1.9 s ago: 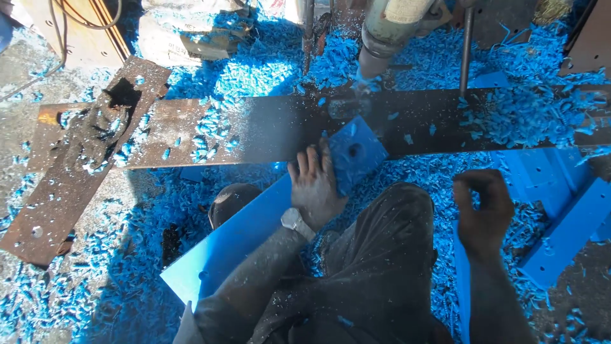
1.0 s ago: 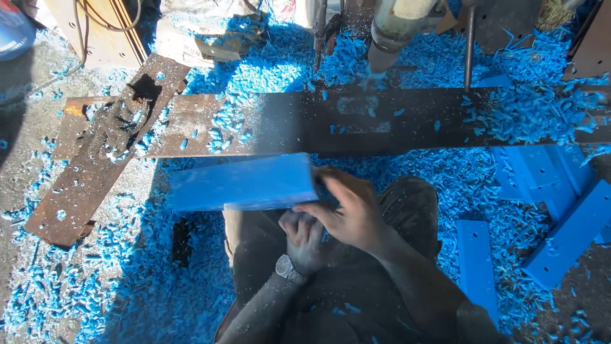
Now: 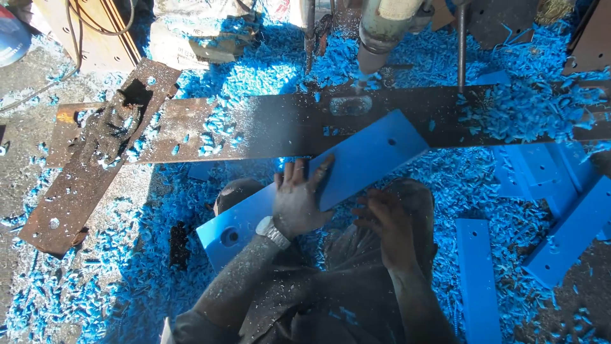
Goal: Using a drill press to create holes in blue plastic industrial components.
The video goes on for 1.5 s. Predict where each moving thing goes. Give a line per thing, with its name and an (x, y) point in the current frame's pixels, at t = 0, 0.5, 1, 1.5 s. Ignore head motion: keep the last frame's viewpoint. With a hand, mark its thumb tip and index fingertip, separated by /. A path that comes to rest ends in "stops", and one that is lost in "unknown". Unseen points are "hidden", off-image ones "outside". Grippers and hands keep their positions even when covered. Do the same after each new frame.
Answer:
blue plastic plate with two large holes: (313, 189) (290, 162) (281, 160) (283, 159)
drill press feed handle: (462, 48) (462, 48) (462, 48) (508, 7)
left hand: (327, 218)/(331, 154) (323, 180)/(303, 120) (340, 143)/(315, 91) (340, 146)/(315, 92)
right hand: (378, 202)/(375, 191) (385, 188)/(381, 183) unknown

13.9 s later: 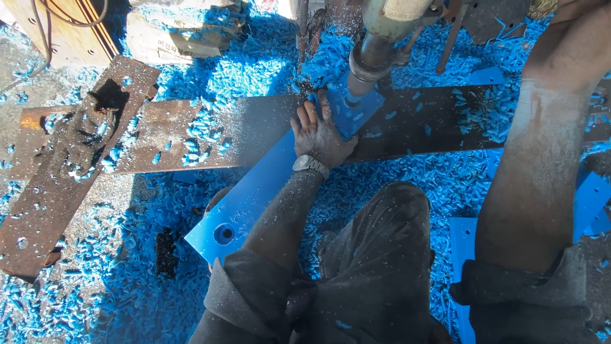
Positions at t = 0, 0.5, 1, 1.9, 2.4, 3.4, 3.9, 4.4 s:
drill press feed handle: hidden hidden hidden (592, 10) (573, 11) (565, 2) (550, 5) (535, 3)
right hand: outside/(600, 20) outside unknown

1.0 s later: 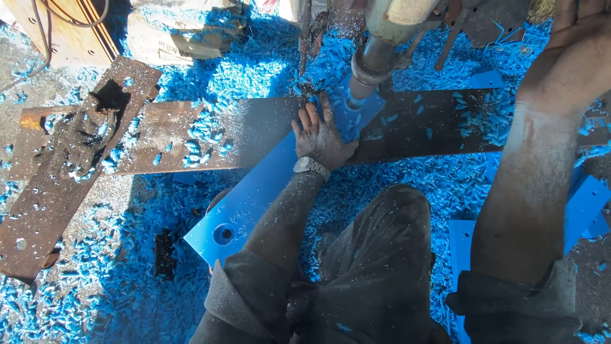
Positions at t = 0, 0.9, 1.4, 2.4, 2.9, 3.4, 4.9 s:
drill press feed handle: hidden (589, 4) (570, 6) outside (546, 0) outside hidden

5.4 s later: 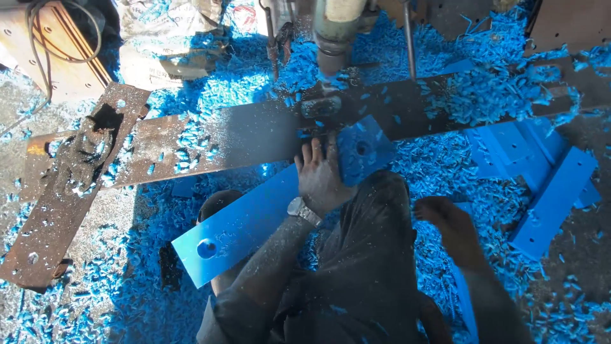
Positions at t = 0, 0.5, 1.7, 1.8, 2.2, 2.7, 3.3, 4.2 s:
blue plastic plate with two large holes: (284, 203) (442, 267) outside outside outside outside outside hidden
left hand: (353, 187)/(330, 130) (503, 326)/(535, 249) outside outside outside outside outside (491, 182)/(529, 156)
right hand: (425, 211)/(419, 204) (383, 298)/(388, 287) outside outside outside outside outside (438, 276)/(455, 278)

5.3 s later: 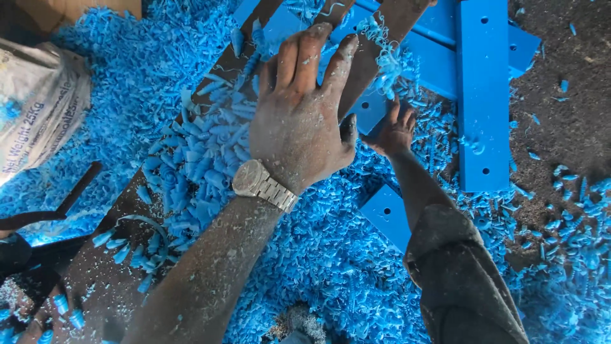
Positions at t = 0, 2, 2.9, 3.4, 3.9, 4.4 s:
blue plastic plate with two small holes: (484, 96) (484, 96) (505, 126) (416, 287) (474, 308) (474, 308)
blue plastic plate with a clinging spiral shaving: (358, 100) (311, 267) stops
blue plastic plate with two small holes: (428, 65) (340, 218) (381, 303) stops
right hand: (362, 140)/(397, 93) (356, 224)/(366, 215) (442, 192)/(501, 173) outside/(442, 289) (456, 118)/(484, 91) (462, 111)/(511, 73)

